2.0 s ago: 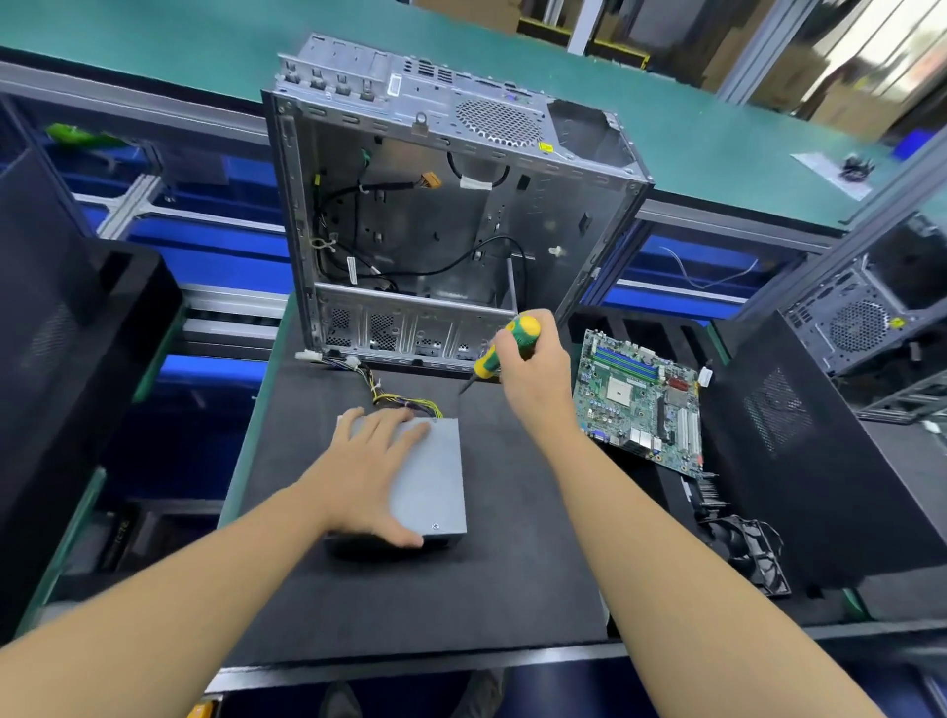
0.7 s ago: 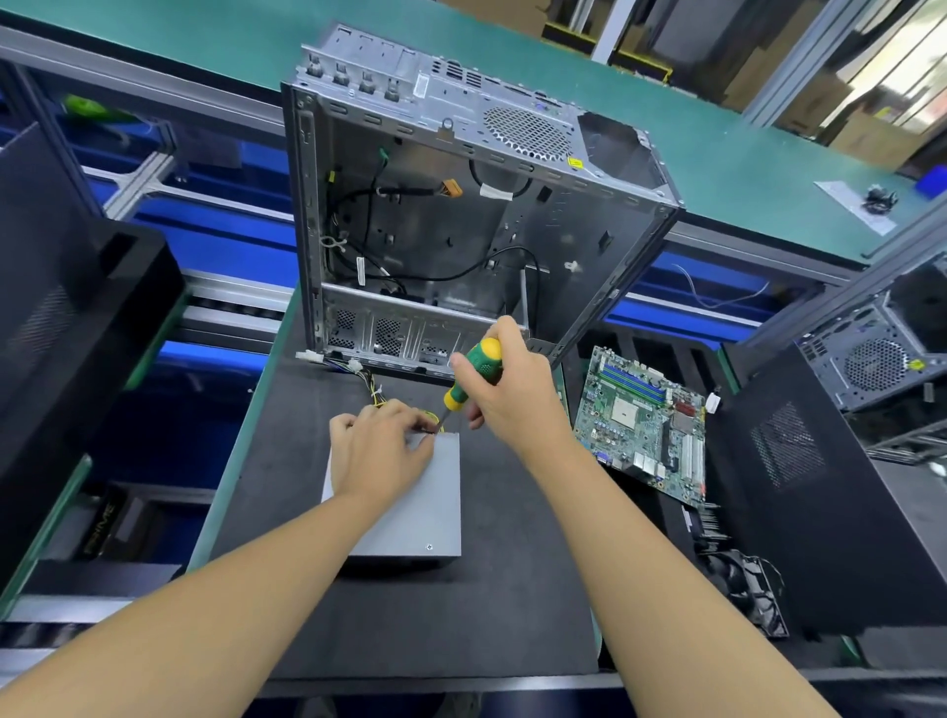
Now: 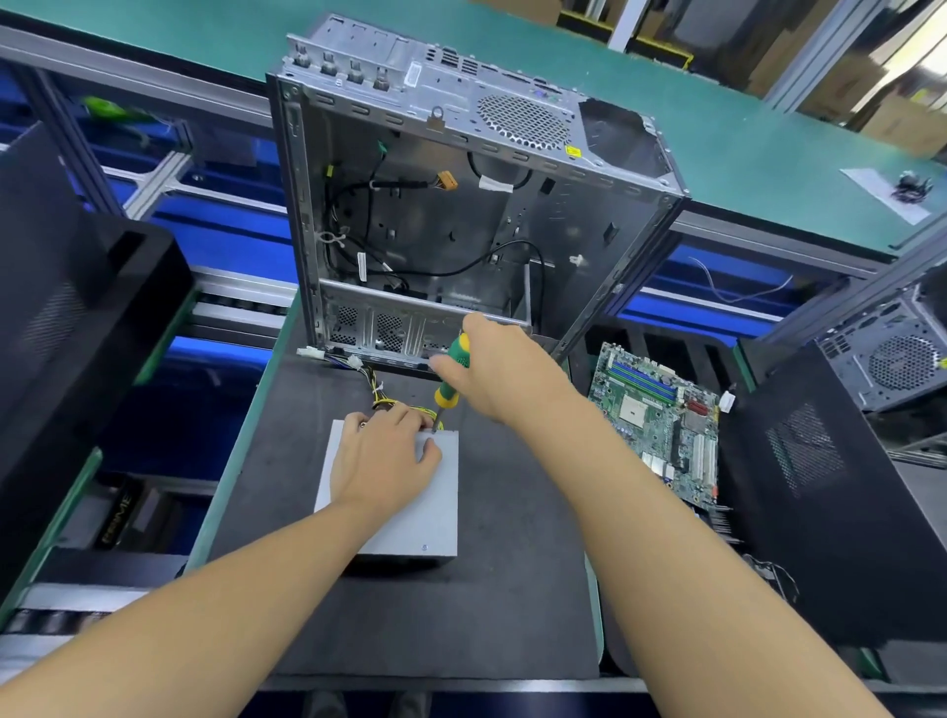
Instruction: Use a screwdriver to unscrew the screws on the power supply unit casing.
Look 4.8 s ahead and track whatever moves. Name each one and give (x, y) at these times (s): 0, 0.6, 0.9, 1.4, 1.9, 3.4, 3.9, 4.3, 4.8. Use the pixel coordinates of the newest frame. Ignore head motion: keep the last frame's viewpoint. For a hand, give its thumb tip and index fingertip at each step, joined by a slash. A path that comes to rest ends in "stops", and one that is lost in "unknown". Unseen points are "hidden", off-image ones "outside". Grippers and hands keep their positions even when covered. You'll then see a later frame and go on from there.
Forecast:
right hand: (434, 351)/(474, 351) (427, 338)/(455, 349) (445, 358)/(467, 341) (455, 359)/(467, 341) (450, 366)/(455, 347) (452, 370)/(442, 347) (450, 364)/(450, 342) (432, 343)/(457, 334) (432, 336)/(460, 330)

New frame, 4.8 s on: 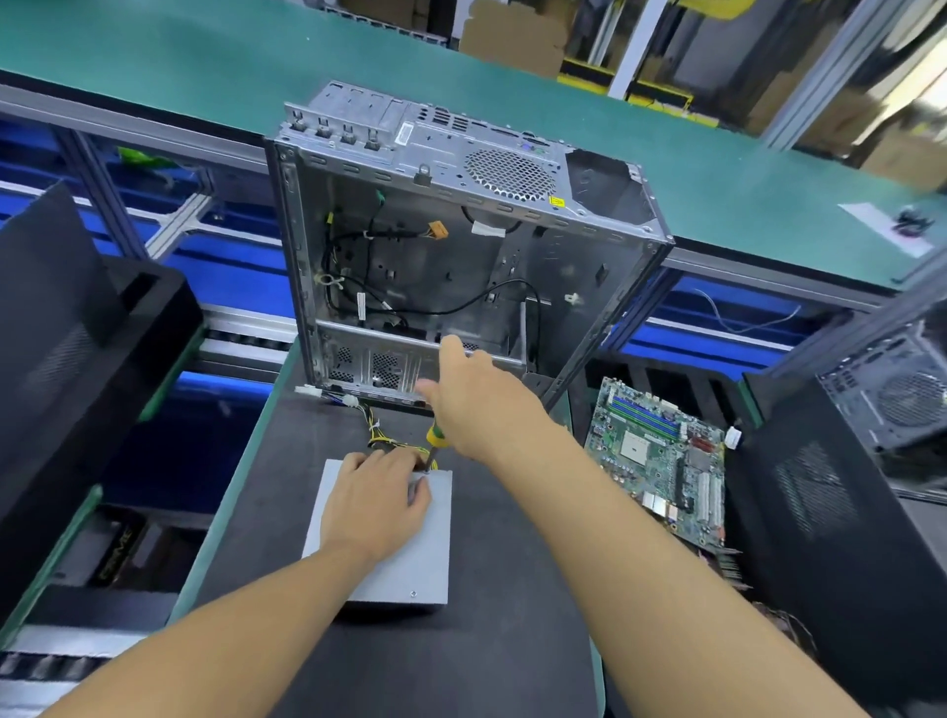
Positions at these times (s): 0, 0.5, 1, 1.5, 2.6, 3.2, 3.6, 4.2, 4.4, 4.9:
left hand: (415, 478)/(418, 473) (417, 474)/(423, 469) (419, 476)/(422, 468) (417, 475)/(420, 470) (428, 475)/(420, 469) (438, 475)/(415, 477) (434, 474)/(414, 471) (435, 473)/(413, 471) (434, 475)/(413, 468) (419, 474)/(416, 474)
right hand: (421, 380)/(449, 373) (424, 377)/(449, 375) (424, 370)/(444, 376) (424, 373)/(448, 374) (435, 408)/(448, 386) (417, 409)/(449, 385) (426, 412)/(436, 386) (414, 400)/(441, 387) (431, 386)/(437, 390) (430, 394)/(412, 367)

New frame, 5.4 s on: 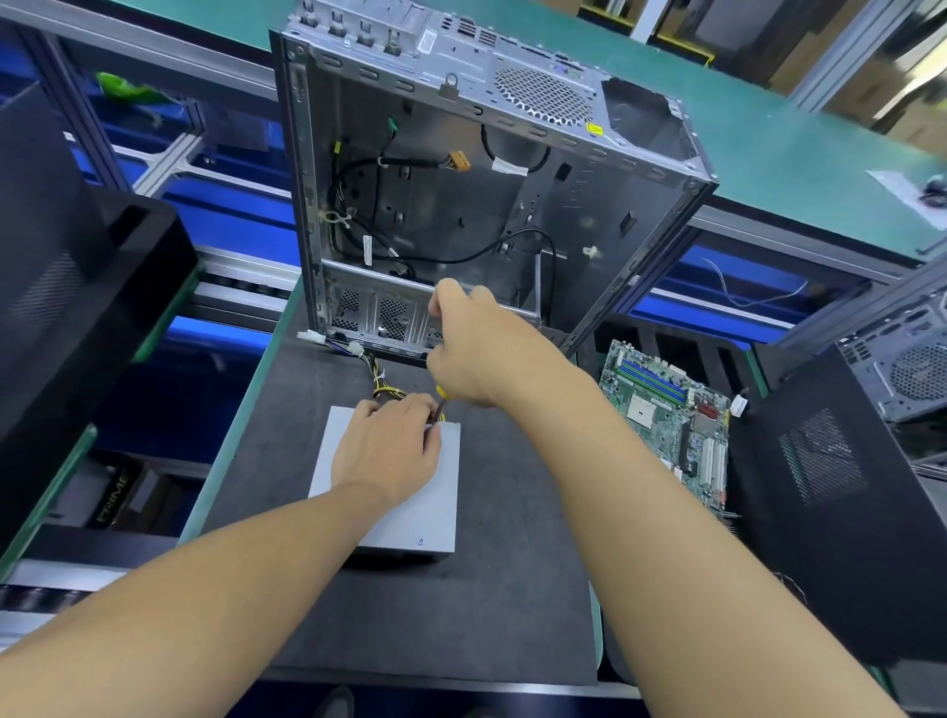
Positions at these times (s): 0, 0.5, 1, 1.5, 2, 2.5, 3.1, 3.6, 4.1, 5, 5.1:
green and yellow screwdriver: (442, 392) (440, 391) (441, 396) (441, 395) (441, 394) (442, 391) (447, 393) (440, 391) (473, 354) (702, 526) (754, 548)
left hand: (426, 422)/(423, 429) (427, 420)/(422, 431) (435, 429)/(429, 424) (429, 424)/(428, 421) (433, 426)/(429, 419) (429, 424)/(427, 423) (430, 424)/(427, 422) (430, 423)/(426, 426) (413, 405)/(419, 414) (620, 536)/(627, 544) (642, 552)/(657, 561)
right hand: (447, 349)/(441, 321) (439, 349)/(440, 326) (435, 355)/(440, 326) (432, 352)/(445, 329) (431, 348)/(454, 321) (424, 324)/(459, 316) (445, 326)/(453, 322) (439, 335)/(438, 326) (493, 311)/(489, 312) (695, 530)/(690, 522) (748, 555)/(743, 540)

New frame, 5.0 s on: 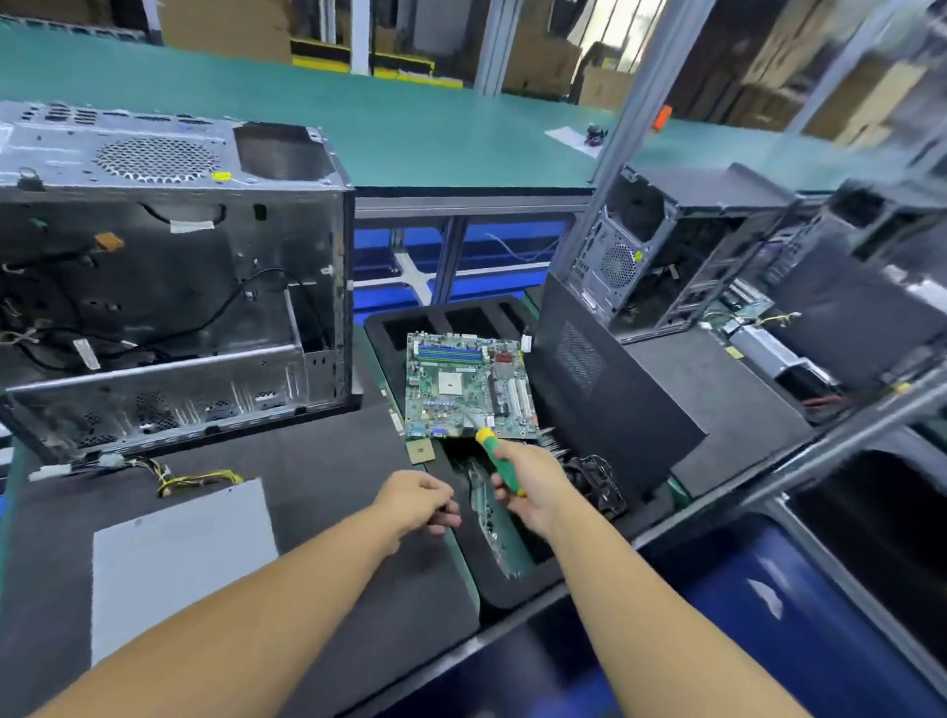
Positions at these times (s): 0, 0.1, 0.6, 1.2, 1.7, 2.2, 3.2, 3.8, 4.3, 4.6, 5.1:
green and yellow screwdriver: (496, 452) (536, 448) (588, 437) (388, 403) (286, 479) (284, 510) (246, 513) (235, 525) (240, 525) (238, 523) (233, 513)
grey power supply unit: (185, 570) (185, 570) (185, 570) (185, 570) (190, 536) (187, 544) stops
left hand: (444, 494)/(449, 498) (469, 496)/(479, 497) (504, 464)/(510, 478) (324, 534)/(330, 481) (273, 561)/(259, 493) (272, 554)/(263, 552) (279, 564)/(250, 509) (270, 559)/(246, 508) stops
right hand: (492, 458)/(487, 453) (533, 456)/(527, 446) (588, 443)/(584, 430) (399, 413)/(406, 400) (289, 476)/(309, 451) (283, 499)/(297, 479) (213, 453)/(253, 442) (208, 495)/(229, 471) (249, 504)/(225, 488) (232, 474)/(225, 463) (206, 470)/(232, 455)

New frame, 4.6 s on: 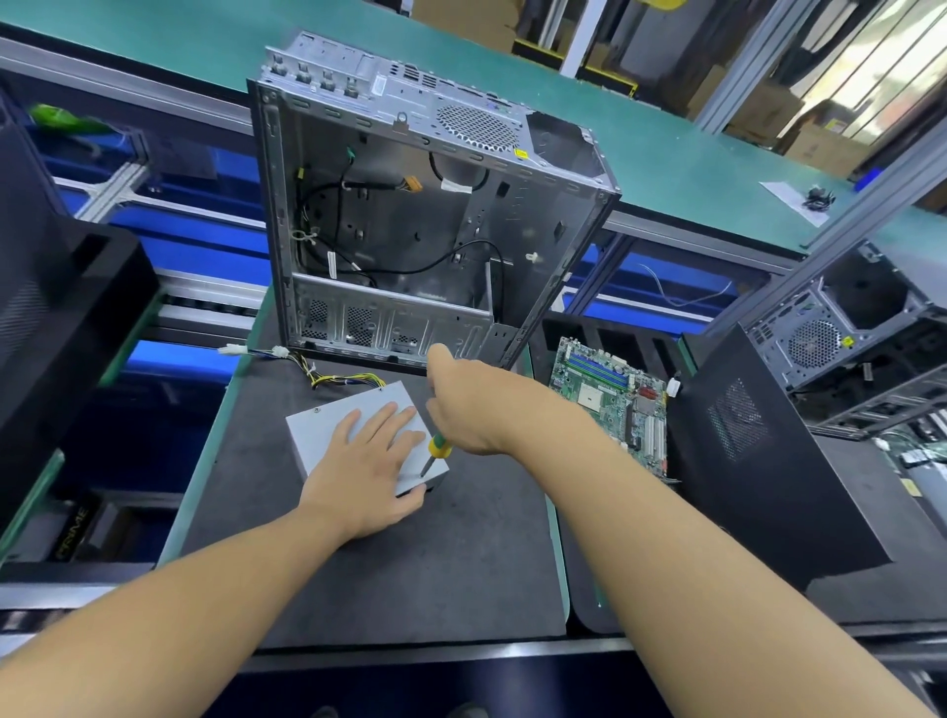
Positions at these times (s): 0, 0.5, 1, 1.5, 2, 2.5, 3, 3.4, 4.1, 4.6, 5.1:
left hand: (421, 484)/(412, 439) (421, 482)/(413, 436) (421, 482)/(414, 434) (422, 483)/(410, 438) (422, 480)/(420, 461) (424, 494)/(425, 445) stops
right hand: (447, 403)/(446, 392) (431, 393)/(452, 388) (446, 395)/(458, 386) (430, 386)/(454, 386) (425, 386)/(445, 383) (425, 388)/(439, 384) (437, 396)/(439, 388) (440, 386)/(452, 381) (437, 406)/(442, 385) (428, 408)/(442, 387) (422, 408)/(440, 382)

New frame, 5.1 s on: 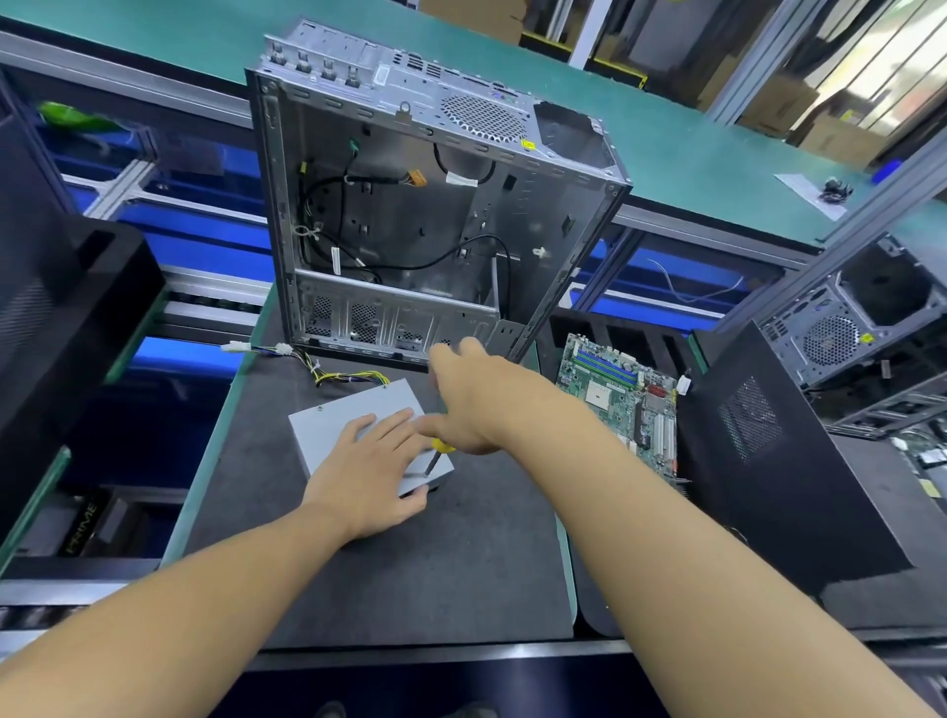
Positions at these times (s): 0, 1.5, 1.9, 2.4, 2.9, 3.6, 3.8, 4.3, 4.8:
right hand: (426, 407)/(444, 381) (437, 387)/(451, 377) (432, 399)/(444, 386) (439, 397)/(446, 385) (437, 391)/(452, 382) (456, 404)/(467, 385) (452, 413)/(453, 383) (456, 406)/(467, 380) (462, 409)/(463, 391)

